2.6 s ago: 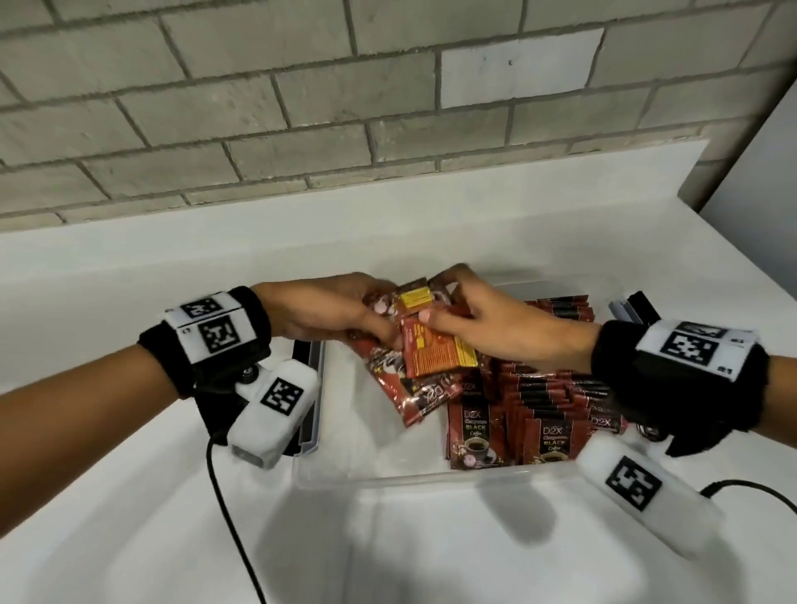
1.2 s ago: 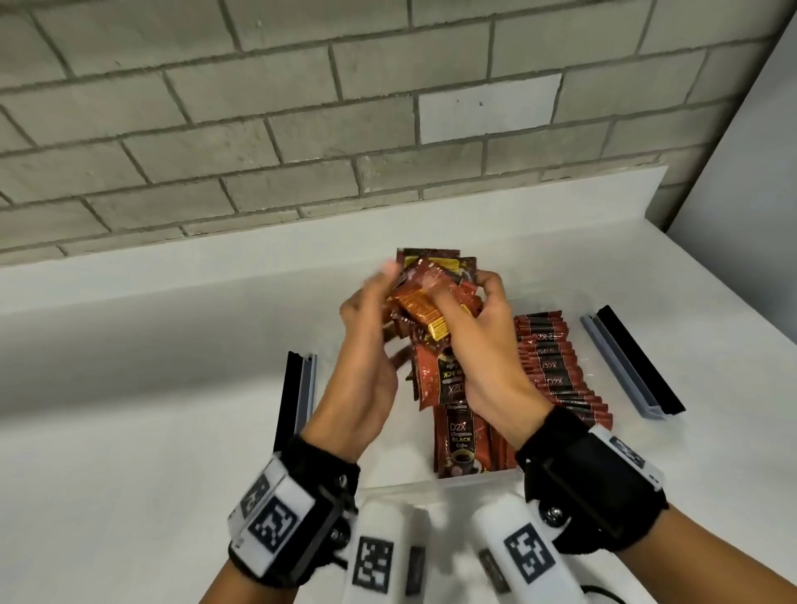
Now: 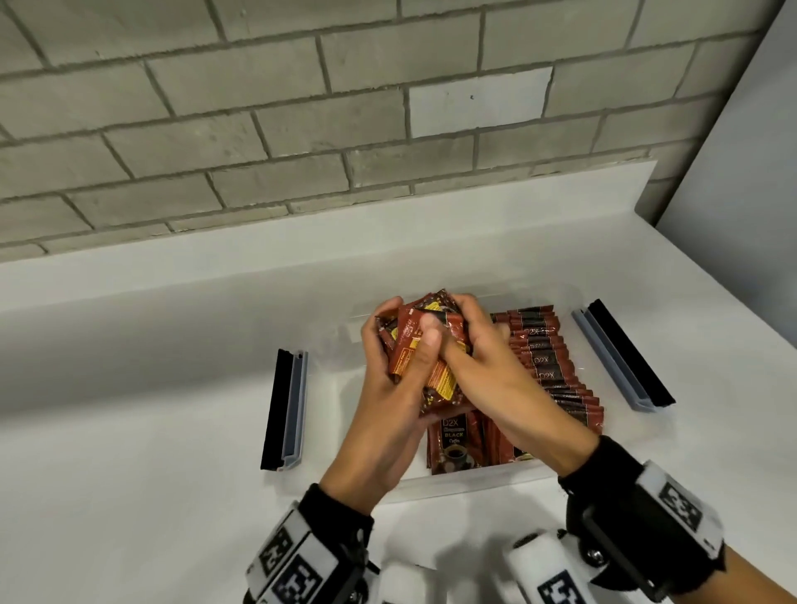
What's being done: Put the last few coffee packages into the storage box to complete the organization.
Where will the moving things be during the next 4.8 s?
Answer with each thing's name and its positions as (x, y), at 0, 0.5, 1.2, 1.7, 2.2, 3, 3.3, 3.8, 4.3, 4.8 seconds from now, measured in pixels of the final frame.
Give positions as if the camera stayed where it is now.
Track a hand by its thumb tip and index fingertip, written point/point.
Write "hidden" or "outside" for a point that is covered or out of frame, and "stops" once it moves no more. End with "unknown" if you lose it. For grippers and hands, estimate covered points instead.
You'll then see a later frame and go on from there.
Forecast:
bunch of red coffee packets: (426, 346) (412, 343) (430, 344) (405, 352) (391, 360) (373, 364) (367, 370) (367, 384) (335, 369) (337, 371)
red coffee packet: hidden hidden hidden hidden hidden (456, 330) (464, 313) (439, 445) (426, 445) (451, 448)
left hand: (436, 333)/(413, 291) (427, 325)/(423, 304) (456, 355)/(441, 319) (437, 363)/(432, 295) (416, 341)/(406, 297) (396, 361)/(387, 301) (389, 364)/(373, 317) (393, 372)/(376, 324) (351, 352)/(321, 312) (353, 352)/(324, 313)
right hand: (422, 311)/(419, 292) (430, 317)/(429, 295) (455, 307)/(458, 287) (430, 322)/(444, 324) (420, 369)/(407, 321) (461, 334)/(452, 257) (475, 322)/(455, 275) (424, 347)/(417, 348) (429, 451)/(409, 408) (437, 437)/(419, 443)

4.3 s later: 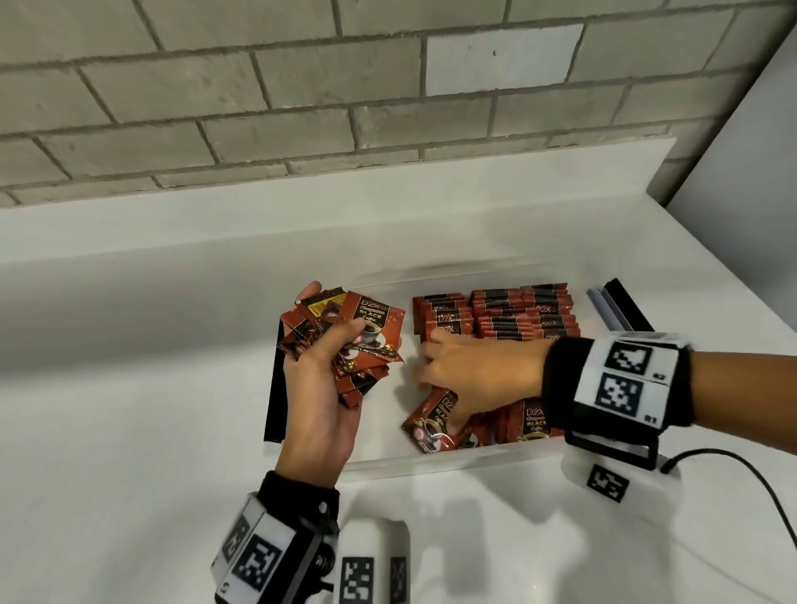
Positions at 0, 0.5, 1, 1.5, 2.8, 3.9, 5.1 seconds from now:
bunch of red coffee packets: (345, 340) (347, 342) (368, 335) (370, 337) (364, 332) (371, 366) (394, 357)
red coffee packet: (436, 421) (466, 425) (467, 421) (467, 421) hidden hidden hidden
red coffee packet: hidden hidden (402, 316) (443, 298) (465, 423) hidden hidden
red coffee packet: hidden hidden hidden (405, 347) (420, 326) (463, 425) (457, 401)
left hand: (363, 322)/(331, 278) (365, 322)/(334, 279) (389, 326)/(358, 270) (392, 323)/(380, 288) (393, 318)/(381, 276) (390, 350)/(388, 335) (414, 344)/(423, 331)
right hand: (437, 427)/(415, 382) (447, 412)/(427, 418) (437, 268)/(427, 298) (447, 278)/(438, 267) (433, 314)/(429, 302) (458, 415)/(442, 407) (456, 370)/(447, 341)

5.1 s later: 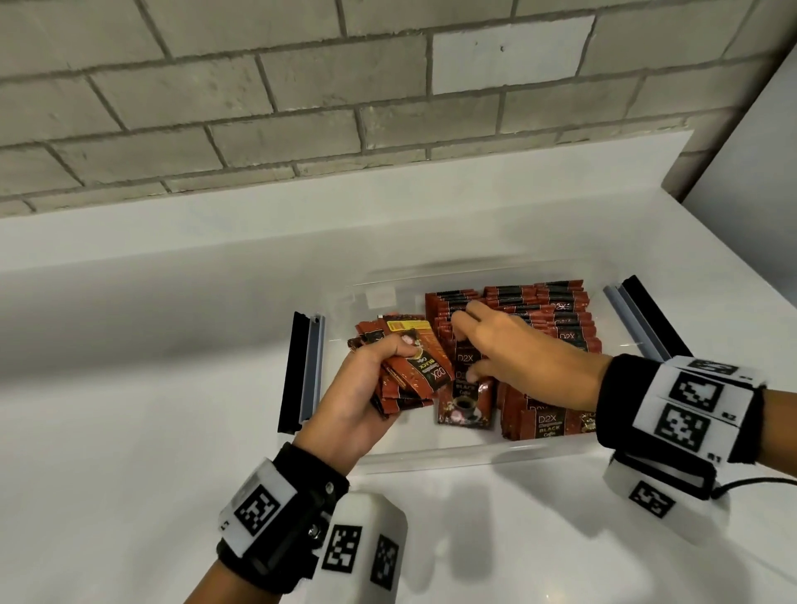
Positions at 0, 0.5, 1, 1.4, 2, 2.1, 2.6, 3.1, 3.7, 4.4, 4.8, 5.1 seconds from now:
bunch of red coffee packets: (401, 361) (401, 345) (393, 336) (361, 333) (390, 338) (395, 340) (391, 349) (397, 351) (386, 346) (388, 357) (413, 366) (404, 366)
red coffee packet: hidden (439, 347) (441, 328) (473, 382) (468, 421) (468, 421) (468, 421) (468, 421) (468, 421) hidden hidden hidden
red coffee packet: hidden hidden hidden hidden (417, 318) (423, 320) (459, 327) (449, 290) (456, 360) (475, 423) stops
left hand: (421, 348)/(431, 334) (437, 338)/(436, 305) (434, 343)/(427, 305) (384, 316)/(383, 301) (408, 328)/(398, 286) (416, 335)/(394, 285) (424, 324)/(415, 288) (438, 337)/(416, 293) (436, 341)/(403, 286) (405, 339)/(401, 299) (454, 362)/(446, 313) (447, 353)/(434, 308)
right hand: (464, 373)/(455, 345) (448, 342)/(457, 305) (457, 311)/(460, 304) (465, 346)/(459, 345) (473, 273)/(462, 282) (472, 261)/(463, 270) (456, 297)/(447, 292) (469, 289)/(456, 291) (446, 324)/(453, 310) (487, 386)/(474, 388) (450, 302)/(425, 274) (463, 329)/(438, 299)

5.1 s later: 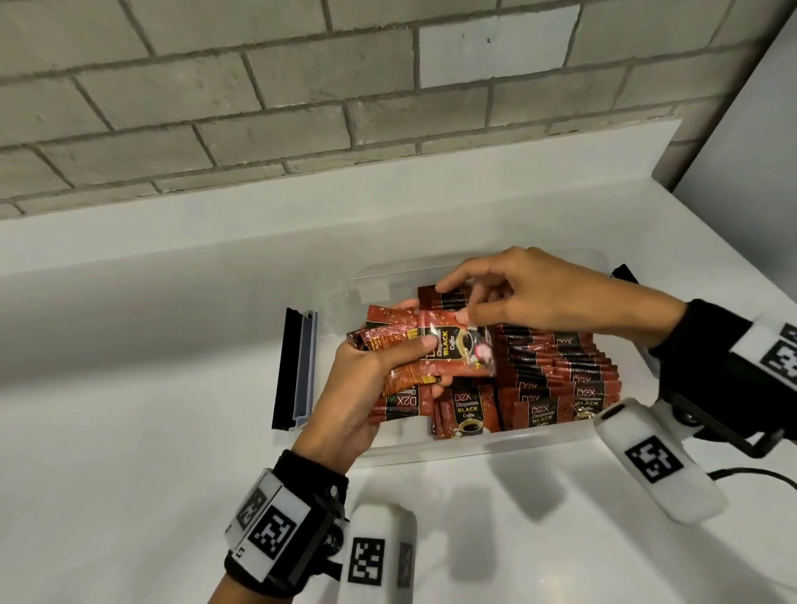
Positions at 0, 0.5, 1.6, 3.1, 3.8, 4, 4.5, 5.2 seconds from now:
bunch of red coffee packets: (396, 359) (379, 348) (385, 354) (391, 363) (407, 394) (406, 393) (408, 391) (395, 366)
red coffee packet: (457, 344) (452, 357) (460, 410) hidden hidden hidden hidden hidden
red coffee packet: hidden hidden hidden (466, 349) (457, 413) (462, 411) (460, 387) (471, 397)
left hand: (438, 344)/(425, 300) (378, 319)/(386, 291) (398, 307)/(402, 301) (400, 338)/(407, 331) (426, 367)/(430, 380) (421, 364)/(430, 374) (418, 374)/(434, 374) (411, 350)/(410, 343)
right hand: (453, 320)/(429, 292) (473, 358)/(461, 345) (453, 335)/(419, 284) (472, 339)/(446, 313) (468, 418)/(470, 383) (472, 425)/(475, 376) (463, 399)/(448, 338) (466, 409)/(459, 333)

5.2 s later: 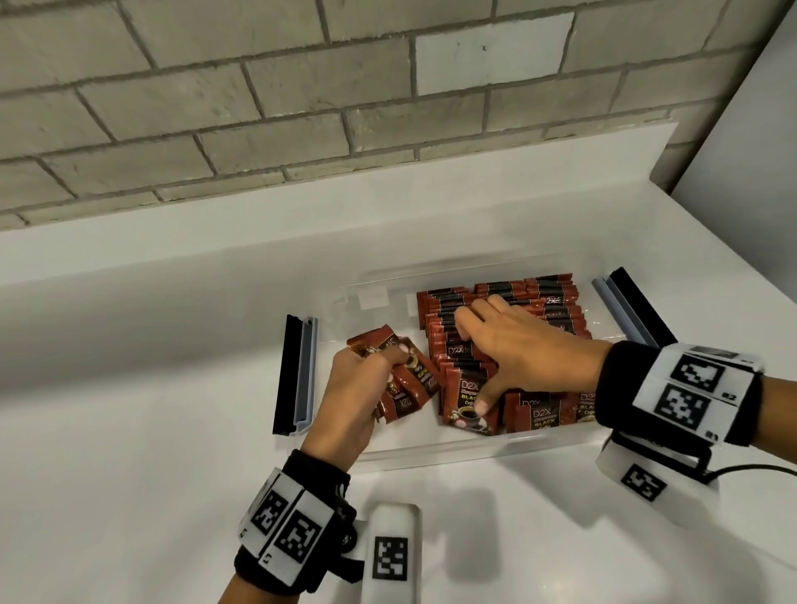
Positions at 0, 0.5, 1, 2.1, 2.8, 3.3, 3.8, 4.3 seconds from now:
bunch of red coffee packets: (395, 371) (388, 372) (378, 357) (388, 368) (392, 374) (385, 363) (378, 342) (375, 341)
red coffee packet: hidden (448, 365) (435, 329) (475, 406) (478, 416) hidden hidden hidden
red coffee packet: hidden hidden hidden (403, 351) (445, 333) (468, 411) stops
red coffee packet: hidden hidden hidden hidden (404, 392) (411, 376) (411, 338) (431, 333)
left hand: (411, 355)/(409, 348) (429, 333)/(425, 338) (426, 347)/(417, 332) (404, 338)/(409, 339) (414, 330)/(416, 339) (404, 364)/(409, 340) (400, 334)/(387, 311) (421, 342)/(413, 318)
right hand: (466, 413)/(458, 338) (447, 335)/(435, 323) (458, 342)/(455, 349) (479, 400)/(481, 395) (474, 315)/(467, 315) (492, 399)/(494, 401) (497, 401)/(498, 401) (450, 355)/(456, 342)

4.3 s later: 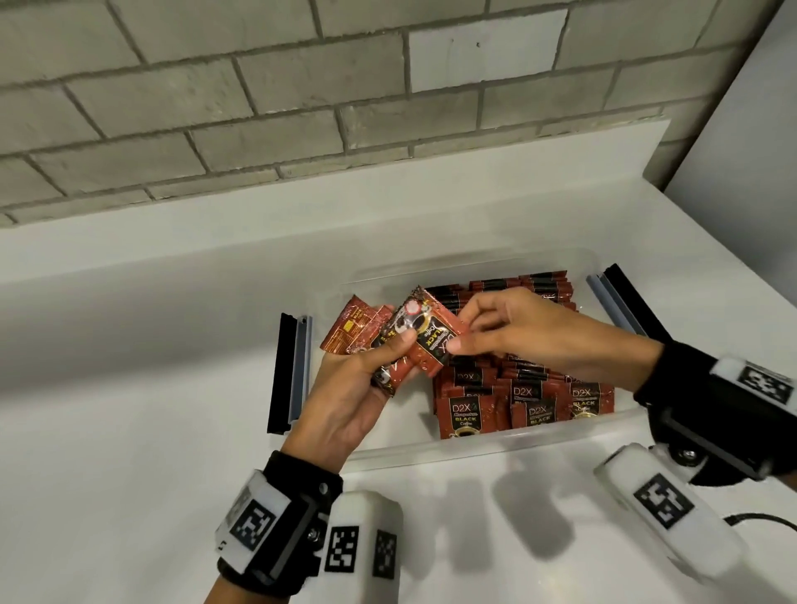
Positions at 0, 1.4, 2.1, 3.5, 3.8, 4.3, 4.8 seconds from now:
bunch of red coffee packets: (370, 339) (370, 332) (391, 332) hidden hidden hidden hidden
red coffee packet: (426, 330) (465, 418) hidden hidden hidden hidden hidden
red coffee packet: hidden (424, 328) (465, 412) hidden hidden hidden hidden
left hand: (416, 340)/(408, 316) (413, 324)/(412, 318) (395, 335)/(403, 326) (388, 337)/(402, 333) (421, 323)/(453, 348) (455, 325)/(486, 358) (469, 334)/(451, 329)
right hand: (445, 352)/(451, 340) (449, 308)/(445, 299) (484, 406)/(484, 402) (451, 395)/(452, 391) (480, 403)/(483, 377) (539, 410)/(538, 386) (528, 396)/(539, 380)

